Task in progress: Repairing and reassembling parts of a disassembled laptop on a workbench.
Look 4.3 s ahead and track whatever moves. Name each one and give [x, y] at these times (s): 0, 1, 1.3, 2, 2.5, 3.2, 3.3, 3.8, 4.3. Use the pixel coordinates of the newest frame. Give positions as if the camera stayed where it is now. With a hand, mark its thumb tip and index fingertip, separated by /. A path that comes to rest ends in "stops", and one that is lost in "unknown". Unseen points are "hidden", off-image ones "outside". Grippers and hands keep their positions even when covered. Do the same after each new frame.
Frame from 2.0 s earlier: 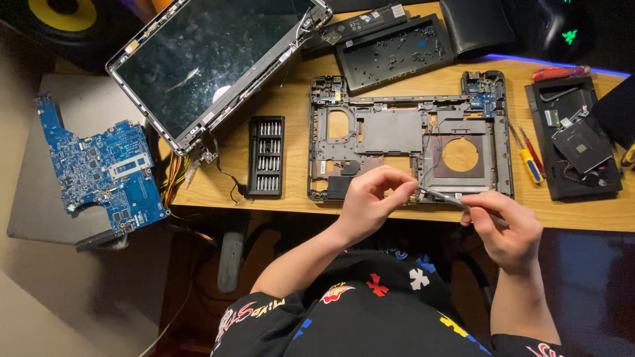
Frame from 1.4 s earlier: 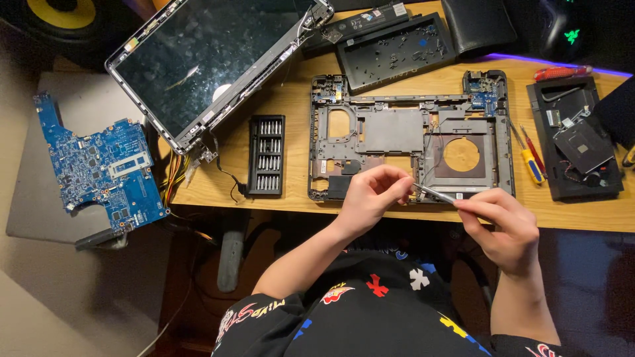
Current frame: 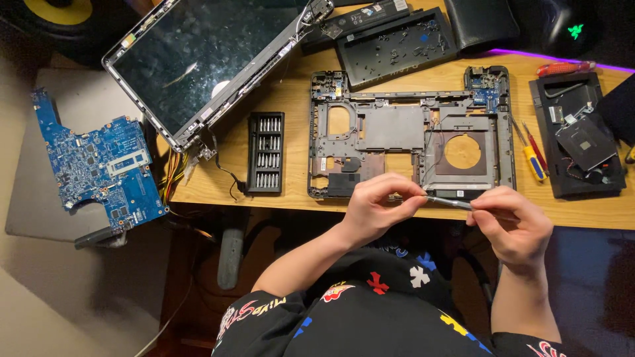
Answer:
silver precision screwdriver: [464, 205] [483, 211] [483, 210] [481, 212] [478, 212] [557, 213] [560, 213] [516, 211] [506, 206]
left hand: [419, 201]/[418, 192] [441, 208]/[443, 195] [444, 209]/[447, 196] [440, 207]/[442, 193] [441, 207]/[444, 192] [443, 213]/[448, 203] [444, 215]/[449, 204] [443, 214]/[453, 197] [440, 215]/[453, 198]
right hand: [477, 211]/[478, 204] [495, 214]/[495, 213] [494, 215]/[496, 212] [491, 216]/[493, 212] [490, 215]/[492, 213] [568, 215]/[566, 214] [571, 212]/[569, 214] [518, 217]/[522, 206] [508, 212]/[513, 204]

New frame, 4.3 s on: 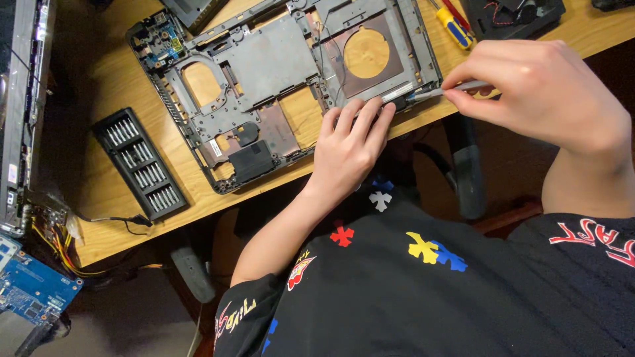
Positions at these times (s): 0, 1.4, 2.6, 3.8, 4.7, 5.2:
silver precision screwdriver: [449, 89] hidden hidden [426, 96] [424, 98] [422, 100]
right hand: [453, 96]/[457, 82] [429, 101]/[444, 86] [443, 103]/[437, 91] [431, 110]/[451, 87] [419, 107]/[469, 92] [426, 110]/[451, 90]

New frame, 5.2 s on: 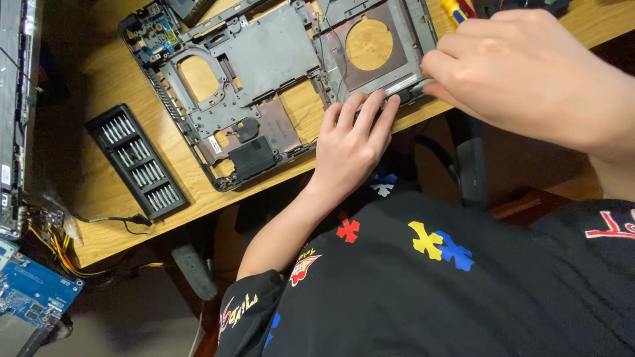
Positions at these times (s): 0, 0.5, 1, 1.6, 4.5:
silver precision screwdriver: [425, 85] [425, 84] [422, 78] [454, 62] outside
left hand: [384, 122]/[391, 95] [383, 122]/[391, 94] [381, 122]/[384, 91] [379, 118]/[383, 90] outside
right hand: [428, 95]/[456, 74] [425, 101]/[448, 69] [425, 94]/[455, 74] [452, 78]/[457, 55] outside/[480, 9]

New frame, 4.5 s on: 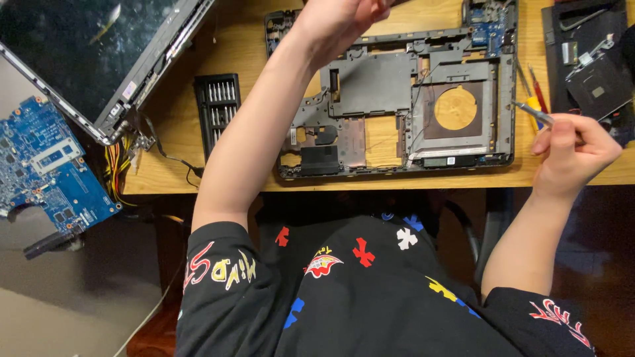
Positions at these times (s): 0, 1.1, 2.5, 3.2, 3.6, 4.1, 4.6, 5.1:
silver precision screwdriver: [548, 121] [538, 106] [460, 161] [461, 168] [469, 169] [472, 165] [474, 168] [472, 173]
tiny black screw: hidden [401, 62] [414, 151] hidden hidden hidden [429, 158] [427, 164]
left hand: outside [383, 49]/[402, 72] [405, 153]/[411, 147] [411, 164]/[415, 157] [419, 166]/[422, 158] [423, 165]/[426, 155] [430, 170]/[436, 154] [428, 172]/[435, 158]
right hand: [561, 126]/[549, 132] [550, 108]/[540, 114] [468, 164]/[479, 156] [470, 169]/[485, 162] [471, 175]/[486, 168] [476, 173]/[486, 169] [478, 176]/[491, 169] [478, 184]/[489, 177]

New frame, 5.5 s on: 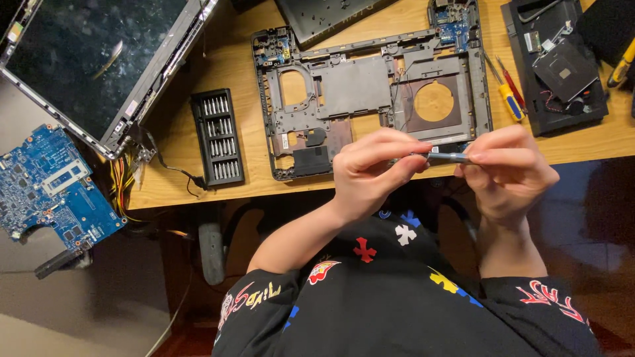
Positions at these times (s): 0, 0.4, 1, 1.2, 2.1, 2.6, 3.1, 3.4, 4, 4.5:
silver precision screwdriver: [461, 158] [460, 162] [473, 136] [446, 143] [421, 148] [418, 148] [406, 150] hidden hidden hidden
left hand: [418, 161]/[423, 147] [422, 168]/[426, 150] [417, 203]/[421, 168] [417, 193]/[415, 154] [414, 185]/[414, 153] [418, 184]/[416, 153] [423, 189]/[416, 156] [424, 187]/[416, 157] [429, 184]/[421, 153] [429, 183]/[419, 151]
right hand: [468, 166]/[479, 158] [466, 169]/[478, 160] [487, 132]/[500, 126] [459, 141]/[462, 128] [434, 155]/[439, 146] [432, 161]/[433, 148] [433, 163]/[436, 152] [422, 154]/[440, 145] [428, 154]/[441, 142] [421, 155]/[441, 145]

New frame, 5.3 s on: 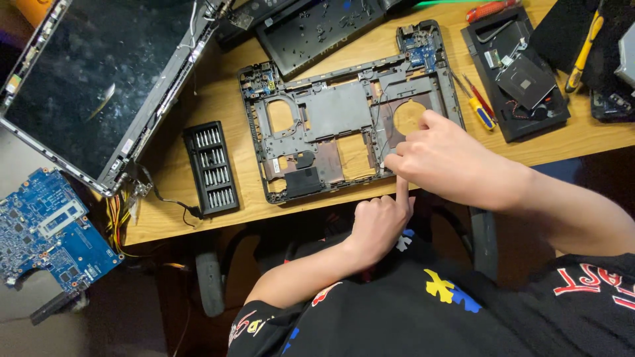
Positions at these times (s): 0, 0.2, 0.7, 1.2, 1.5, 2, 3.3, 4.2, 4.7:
silver precision screwdriver: hidden hidden [422, 163] [393, 188] [301, 182] [168, 171] [193, 163] stops
yellow and blue screwdriver: [477, 108] [477, 108] [477, 108] [477, 108] [477, 108] [477, 108] [477, 108] [499, 94] [410, 159]
left hand: [412, 200]/[397, 172] [413, 200]/[398, 167] [388, 190]/[387, 180] [390, 200]/[392, 182] [323, 180]/[319, 167] [187, 173]/[176, 170] [345, 191]/[340, 172] [325, 193]/[319, 174] [326, 197]/[320, 183]
right hand: [408, 171]/[407, 167] [411, 172]/[407, 164] [441, 172]/[437, 161] [428, 176]/[415, 194] [382, 186]/[367, 174] [358, 194]/[351, 193] [412, 137]/[406, 134] [503, 119]/[502, 107] [391, 169]/[389, 147]

